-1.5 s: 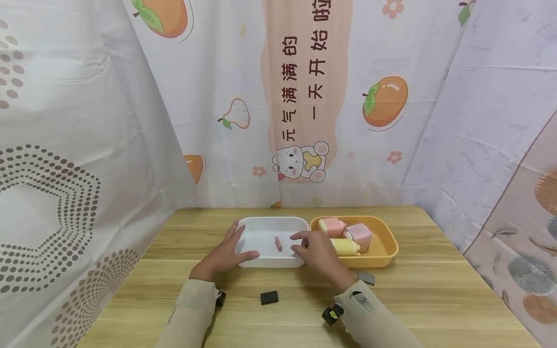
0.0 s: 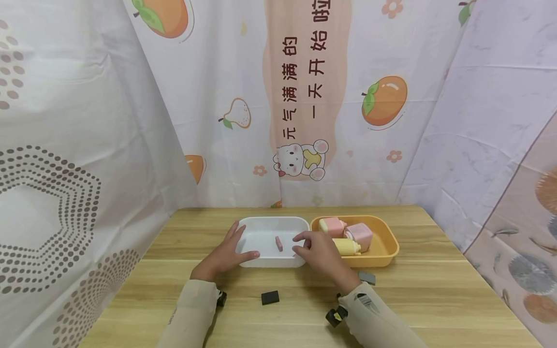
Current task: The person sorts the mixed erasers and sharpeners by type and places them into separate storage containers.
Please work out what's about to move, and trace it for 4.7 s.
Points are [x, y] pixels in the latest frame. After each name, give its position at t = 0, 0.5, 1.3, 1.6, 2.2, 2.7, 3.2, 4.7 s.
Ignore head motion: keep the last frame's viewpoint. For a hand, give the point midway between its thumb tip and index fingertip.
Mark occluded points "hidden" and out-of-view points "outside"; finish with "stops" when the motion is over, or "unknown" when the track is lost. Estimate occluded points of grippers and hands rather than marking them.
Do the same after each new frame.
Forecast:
right hand: [291, 247] [295, 250] [314, 261] [325, 265] [352, 272] [368, 279] [377, 285] [371, 285]

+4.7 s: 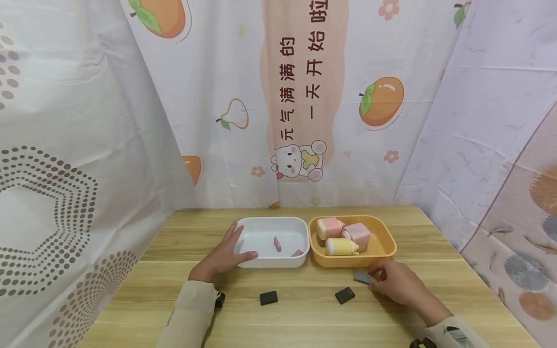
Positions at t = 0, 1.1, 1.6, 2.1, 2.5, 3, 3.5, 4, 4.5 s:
gray eraser: [363, 277] [363, 278] [355, 273] [346, 264] [340, 258] [332, 252] [323, 244] [312, 240] [304, 235]
right hand: [369, 285] [370, 283] [363, 278] [352, 268] [347, 262] [339, 255] [328, 249] [319, 244] [309, 239]

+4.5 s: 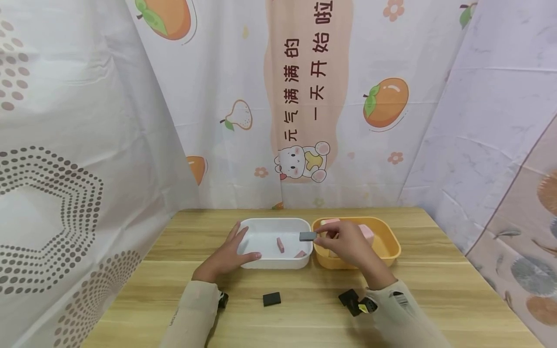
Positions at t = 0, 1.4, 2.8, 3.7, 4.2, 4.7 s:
gray eraser: [307, 236] [294, 239] [295, 244] [296, 245] [298, 249] [300, 251]
right hand: [312, 241] [297, 242] stops

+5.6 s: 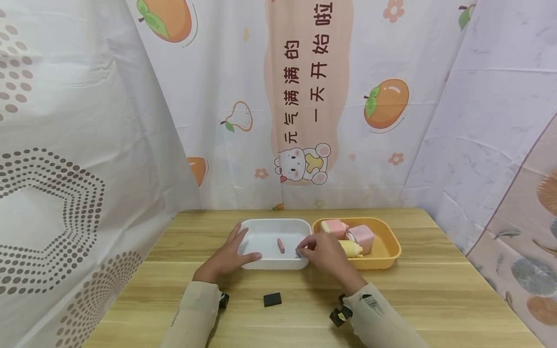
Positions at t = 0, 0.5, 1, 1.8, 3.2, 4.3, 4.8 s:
black eraser: [272, 300] [272, 300] [272, 300] [272, 300] [273, 298] [276, 274] [281, 261]
right hand: [296, 253] [290, 264] [283, 278] [277, 299] [278, 302] [282, 277] [286, 265]

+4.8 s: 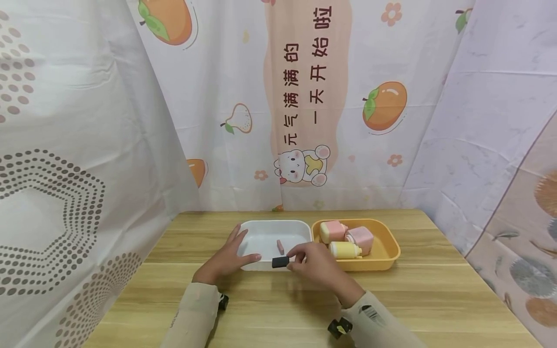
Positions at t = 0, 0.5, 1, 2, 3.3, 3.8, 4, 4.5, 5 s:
black eraser: [280, 262] [286, 252] [289, 248] [292, 248] [295, 251] [299, 256] stops
right hand: [286, 266] [290, 256] [294, 253] [295, 251] [296, 251] [296, 252] [297, 251] [296, 251] [301, 253]

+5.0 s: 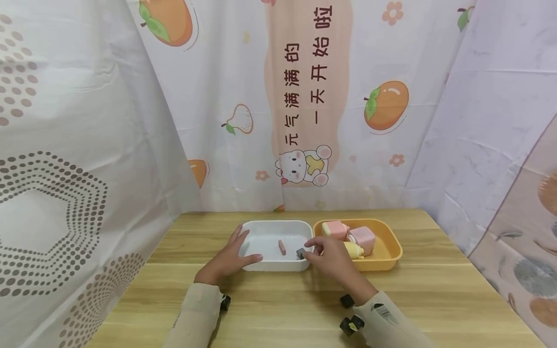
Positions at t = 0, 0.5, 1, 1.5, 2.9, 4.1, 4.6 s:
black eraser: [347, 301] [347, 301] [347, 301] [347, 301] [349, 300] [332, 286] [327, 278]
right hand: [302, 254] [311, 261] [320, 274] [328, 284] [353, 305] [337, 289] [332, 282]

